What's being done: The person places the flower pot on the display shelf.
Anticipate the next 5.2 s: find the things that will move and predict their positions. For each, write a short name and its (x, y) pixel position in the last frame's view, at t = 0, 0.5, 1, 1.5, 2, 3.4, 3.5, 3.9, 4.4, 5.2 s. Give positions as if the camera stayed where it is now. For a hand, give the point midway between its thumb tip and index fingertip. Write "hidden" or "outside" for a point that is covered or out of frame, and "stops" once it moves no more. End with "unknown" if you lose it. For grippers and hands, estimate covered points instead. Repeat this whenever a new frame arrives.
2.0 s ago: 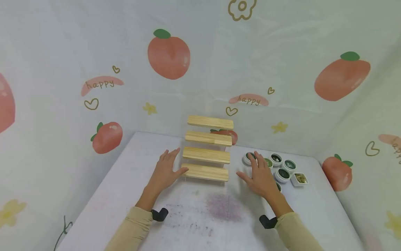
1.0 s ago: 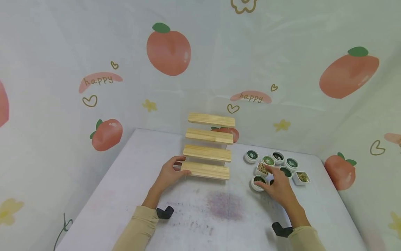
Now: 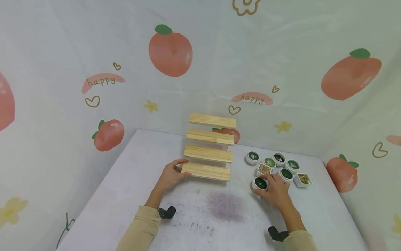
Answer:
round white pot with dark green succulent: (260, 185) (259, 183) (257, 173) (250, 153) (235, 135) (203, 113) stops
right hand: (257, 186) (256, 183) (253, 172) (247, 152) (231, 134) (201, 110) (202, 110) (204, 110) (207, 112) (226, 126)

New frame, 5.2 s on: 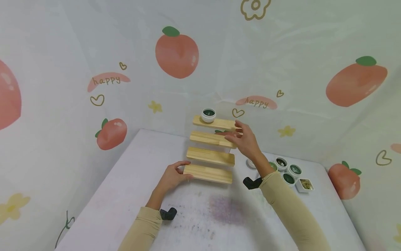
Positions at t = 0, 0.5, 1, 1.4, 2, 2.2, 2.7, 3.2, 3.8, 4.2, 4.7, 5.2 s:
round white pot with dark green succulent: (278, 193) (278, 193) (278, 193) (278, 193) (278, 193) (278, 192) (278, 192) (278, 192) (282, 180) (276, 163) (263, 147) (253, 131)
right hand: (229, 128) (252, 142) (268, 159) (276, 172) (275, 184) (275, 186) (273, 191) (273, 192) (276, 179) (271, 163) (260, 146) (251, 130)

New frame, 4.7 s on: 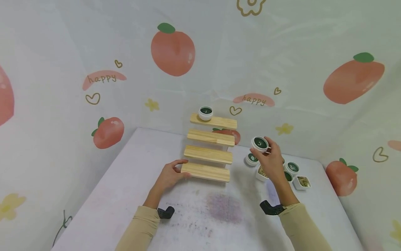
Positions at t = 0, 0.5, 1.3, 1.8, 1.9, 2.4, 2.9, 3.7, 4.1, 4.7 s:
round white pot with dark green succulent: (259, 145) (250, 129) (230, 117) (225, 116) stops
right hand: (258, 144) (248, 128) (229, 116) (224, 115) (224, 115) (224, 114) (226, 116) (249, 132) (259, 147) (262, 165)

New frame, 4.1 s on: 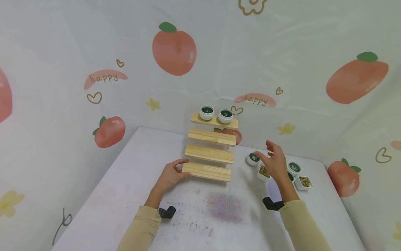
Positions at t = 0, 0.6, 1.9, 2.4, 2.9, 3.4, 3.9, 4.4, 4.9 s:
square white pot with yellowish succulent: (263, 172) (263, 172) (264, 172) (264, 171) (260, 162) (249, 153) (236, 143) (219, 135) (201, 129)
right hand: (260, 146) (264, 164) (262, 171) (261, 170) (256, 160) (247, 152) (233, 143) (218, 135) (198, 130)

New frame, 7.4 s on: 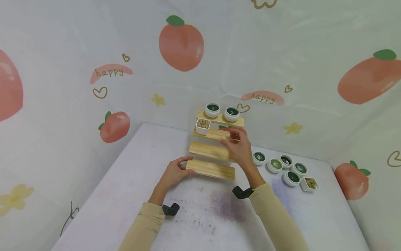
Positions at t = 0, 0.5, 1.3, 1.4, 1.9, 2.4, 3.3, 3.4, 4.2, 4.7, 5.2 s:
round white pot with pale-centered green succulent: (259, 158) (259, 158) (259, 158) (259, 158) (258, 157) (257, 157) (250, 145) (249, 144) (231, 134) (222, 128) (220, 129)
right hand: (224, 135) (240, 144) (257, 152) (257, 153) (255, 155) (254, 156) (247, 144) (246, 143) (229, 134) (220, 128) (218, 129)

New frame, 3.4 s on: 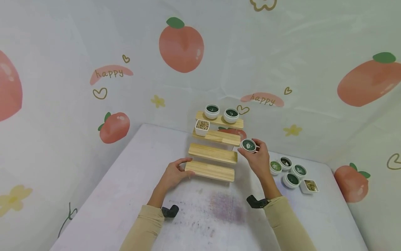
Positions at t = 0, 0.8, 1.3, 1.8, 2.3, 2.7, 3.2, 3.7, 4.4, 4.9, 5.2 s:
round white pot with pale-centered green succulent: (248, 146) (230, 136) (221, 129) (219, 130) stops
right hand: (245, 144) (229, 136) (219, 130) (217, 131) (216, 131) (217, 132) (221, 136) (235, 140) (259, 152) (273, 159) (272, 161)

